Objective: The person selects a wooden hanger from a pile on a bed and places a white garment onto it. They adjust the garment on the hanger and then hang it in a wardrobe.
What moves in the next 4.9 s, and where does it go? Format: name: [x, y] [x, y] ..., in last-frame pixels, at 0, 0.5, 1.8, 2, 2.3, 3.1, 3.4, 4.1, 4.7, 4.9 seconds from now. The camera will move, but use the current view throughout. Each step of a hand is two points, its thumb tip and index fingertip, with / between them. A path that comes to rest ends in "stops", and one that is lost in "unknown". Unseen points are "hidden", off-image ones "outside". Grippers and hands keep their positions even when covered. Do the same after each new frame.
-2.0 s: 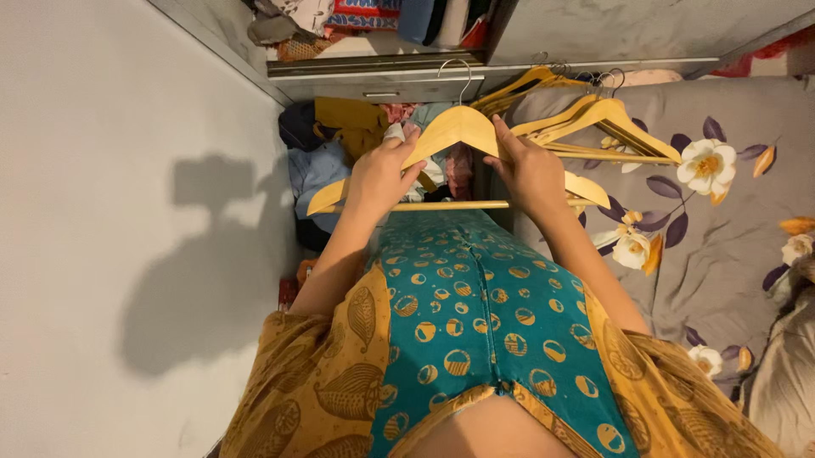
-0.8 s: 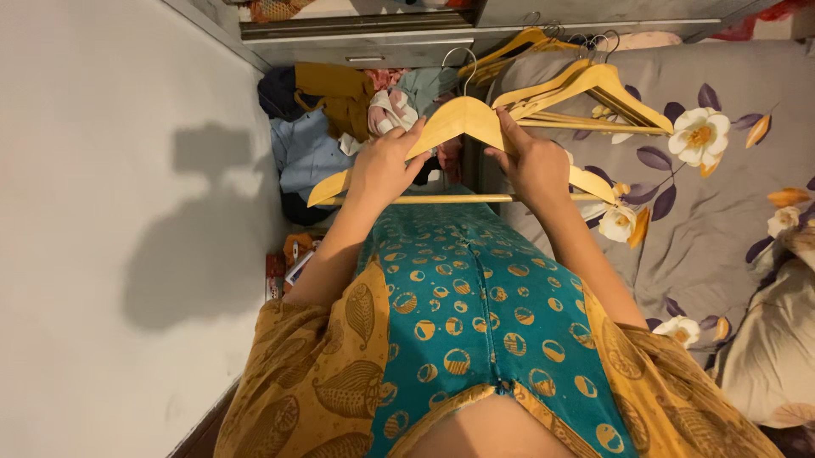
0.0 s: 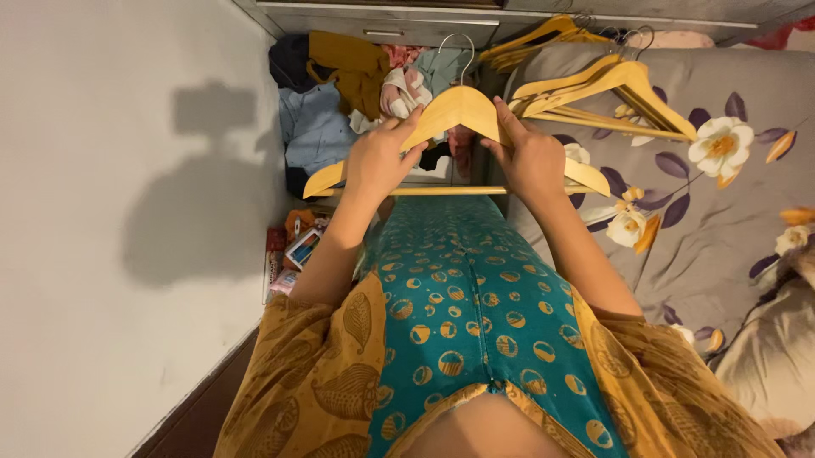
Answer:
wooden hanger: [460, 109] [459, 108] [490, 79] [490, 69] [488, 56] [487, 55] [487, 52] [487, 54] [481, 64] [479, 66]
left hand: [423, 145]/[420, 104] [421, 141]/[418, 102] [438, 118]/[445, 80] [447, 108]/[446, 74] [461, 86]/[461, 37] [466, 81]/[461, 36] [467, 77]/[463, 34] [466, 75]/[456, 42] [464, 81]/[451, 58] [462, 81]/[450, 60]
right hand: [482, 144]/[497, 95] [484, 141]/[498, 92] [501, 112]/[524, 61] [503, 99]/[522, 47] [498, 89]/[518, 37] [491, 85]/[516, 35] [491, 83]/[516, 35] [491, 83]/[513, 35] [486, 85]/[504, 44] [484, 88]/[500, 49]

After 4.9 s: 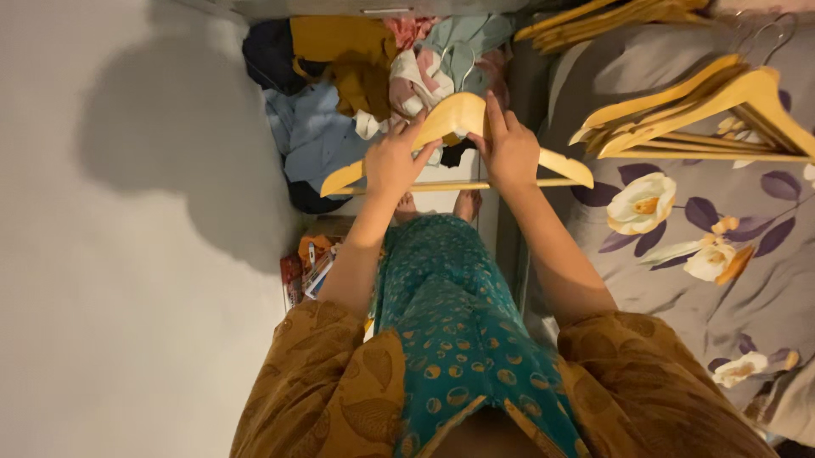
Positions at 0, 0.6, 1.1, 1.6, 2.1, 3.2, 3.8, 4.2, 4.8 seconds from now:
wooden hanger: [461, 116] [438, 78] [433, 68] [435, 79] [437, 93] [442, 105] [444, 136] [462, 134] [479, 107]
white and pink garment: [419, 83] [419, 83] [419, 83] [419, 83] [419, 83] [388, 96] [385, 123] [382, 148] [379, 112]
left hand: [438, 141]/[423, 109] [418, 100]/[405, 74] [415, 82]/[406, 60] [410, 69]/[410, 71] [416, 80]/[388, 53] [368, 94]/[369, 85] [371, 136]/[369, 134] [370, 145]/[370, 136] [368, 98]/[368, 96]
right hand: [468, 139]/[491, 92] [445, 104]/[464, 61] [442, 91]/[458, 56] [441, 99]/[456, 68] [443, 108]/[457, 79] [451, 126]/[470, 88] [454, 159]/[476, 110] [478, 164]/[501, 110] [495, 139]/[532, 83]

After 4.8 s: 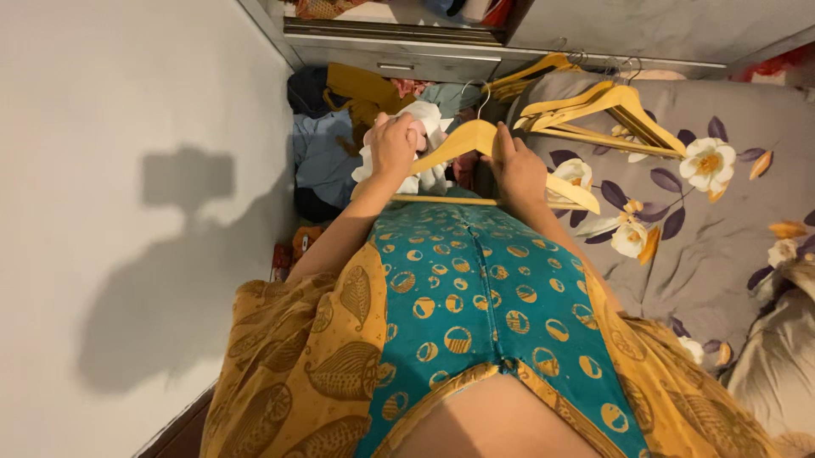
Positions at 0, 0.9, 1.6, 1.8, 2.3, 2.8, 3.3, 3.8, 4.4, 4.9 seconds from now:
wooden hanger: [474, 137] [477, 107] [477, 101] [477, 102] [470, 103] [470, 105] [470, 109] [469, 100] [485, 101] [482, 109]
white and pink garment: [414, 142] [403, 146] [395, 131] [397, 132] [403, 135] [404, 131] [406, 135] [392, 134] [413, 126] [407, 133]
left hand: [409, 130]/[409, 129] [426, 108]/[426, 114] [436, 125]/[427, 117] [436, 129]/[427, 117] [432, 134]/[423, 122] [434, 135]/[423, 124] [431, 139]/[422, 126] [425, 131]/[415, 113] [448, 130]/[433, 115] [448, 138]/[432, 121]
right hand: [485, 159]/[503, 121] [486, 133]/[507, 87] [485, 129]/[505, 82] [484, 130]/[505, 83] [484, 131]/[502, 79] [481, 131]/[501, 81] [489, 133]/[503, 87] [474, 127]/[501, 83] [484, 126]/[518, 90] [483, 134]/[514, 104]

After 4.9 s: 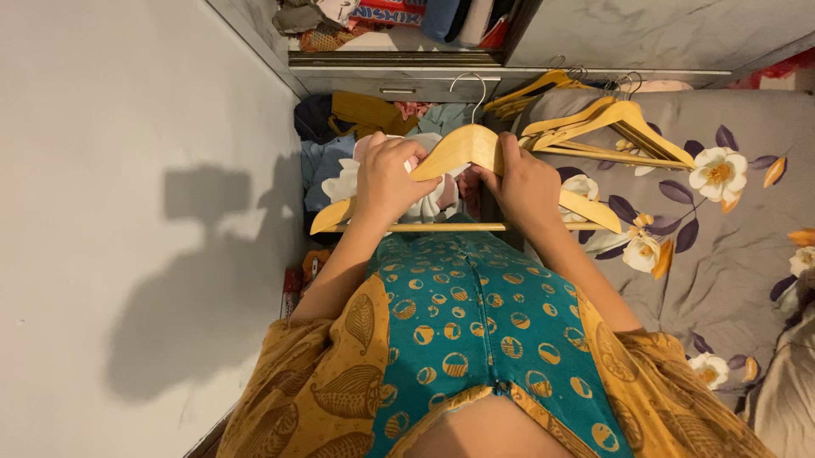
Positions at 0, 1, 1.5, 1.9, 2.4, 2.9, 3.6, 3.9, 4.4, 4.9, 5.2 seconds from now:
wooden hanger: [471, 148] [474, 143] [464, 165] [464, 161] [457, 185] [453, 188] [458, 200] [457, 197] [470, 184] stops
white and pink garment: [397, 176] [413, 137] [427, 145] [424, 149] [435, 154] [453, 156] [458, 158] [457, 147] [433, 122] [446, 114] [452, 132]
left hand: [439, 177]/[422, 162] [399, 119]/[387, 118] [420, 151]/[408, 135] [415, 143]/[404, 130] [414, 168]/[422, 154] [446, 158]/[435, 144] [443, 160]/[438, 129] [438, 151]/[451, 120] [373, 93]/[388, 85] [394, 118]/[385, 136] [415, 130]/[404, 147]
right hand: [474, 170]/[504, 140] [472, 162]/[504, 142] [459, 177]/[464, 124] [458, 171]/[469, 162] [466, 175]/[478, 163] [467, 181]/[478, 161] [455, 195]/[460, 174] [451, 195]/[459, 172] [464, 181]/[484, 132] [460, 174]/[508, 100] [457, 178]/[491, 106]

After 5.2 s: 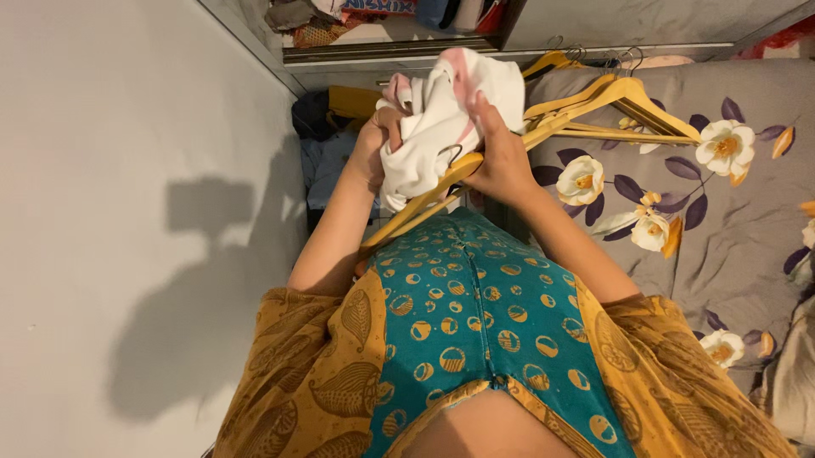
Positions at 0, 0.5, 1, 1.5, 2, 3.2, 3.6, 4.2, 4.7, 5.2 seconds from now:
wooden hanger: [460, 169] [472, 172] [471, 176] [467, 182] [465, 182] [454, 185] [462, 175] [463, 172] [458, 179] [462, 182]
white and pink garment: [443, 121] [464, 125] [474, 118] [481, 119] [476, 117] [429, 132] [423, 133] [421, 131] [430, 148] [430, 155]
left hand: [405, 121]/[395, 139] [389, 149]/[400, 156] [427, 124]/[435, 107] [461, 147]/[453, 142] [448, 149]/[452, 136] [397, 122]/[423, 103] [387, 104]/[409, 95] [373, 98]/[390, 104] [399, 115]/[414, 124] [392, 127]/[409, 104]
right hand: [451, 168]/[480, 92] [471, 164]/[481, 140] [473, 159]/[474, 148] [470, 171]/[468, 159] [465, 174]/[461, 159] [456, 178]/[456, 163] [469, 173]/[467, 145] [468, 168]/[468, 132] [442, 182]/[465, 115] [453, 179]/[468, 164]

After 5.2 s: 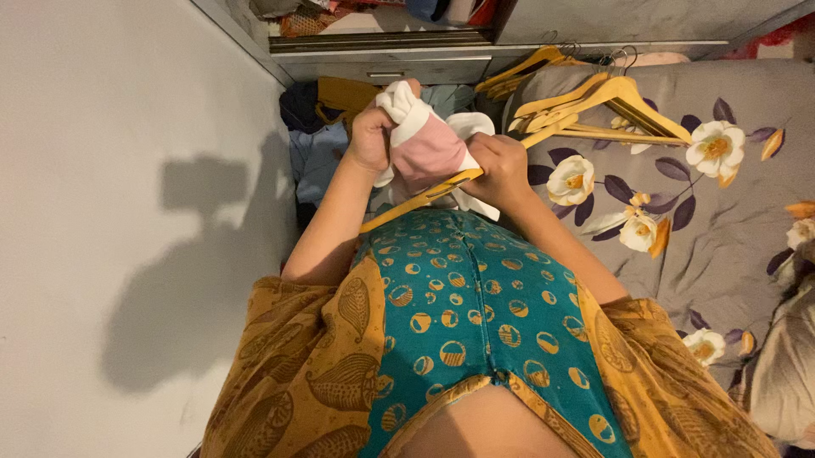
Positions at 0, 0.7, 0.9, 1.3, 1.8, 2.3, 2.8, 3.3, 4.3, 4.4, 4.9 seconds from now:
wooden hanger: [462, 177] [466, 180] [468, 177] [468, 177] [472, 173] [471, 171] [479, 168] [476, 168] [470, 169] [473, 169] [490, 160]
white and pink garment: [430, 149] [455, 157] [462, 154] [467, 149] [464, 143] [451, 128] [437, 123] [416, 115] [417, 138] [417, 135] [453, 115]
left hand: [393, 120]/[411, 97] [444, 168]/[468, 141] [448, 180]/[473, 140] [452, 177]/[459, 151] [449, 146]/[461, 150] [438, 134]/[443, 123] [370, 104]/[395, 97] [339, 95]/[375, 78] [356, 95]/[390, 93] [354, 93]/[387, 86] [404, 100]/[419, 97]
right hand: [454, 174]/[469, 159] [462, 175]/[476, 163] [462, 172]/[474, 160] [461, 169]/[472, 160] [463, 167]/[470, 145] [463, 162]/[495, 99] [456, 154]/[528, 99] [449, 159]/[519, 100] [456, 175]/[463, 157] [460, 173]/[469, 158] [475, 161]/[492, 150]

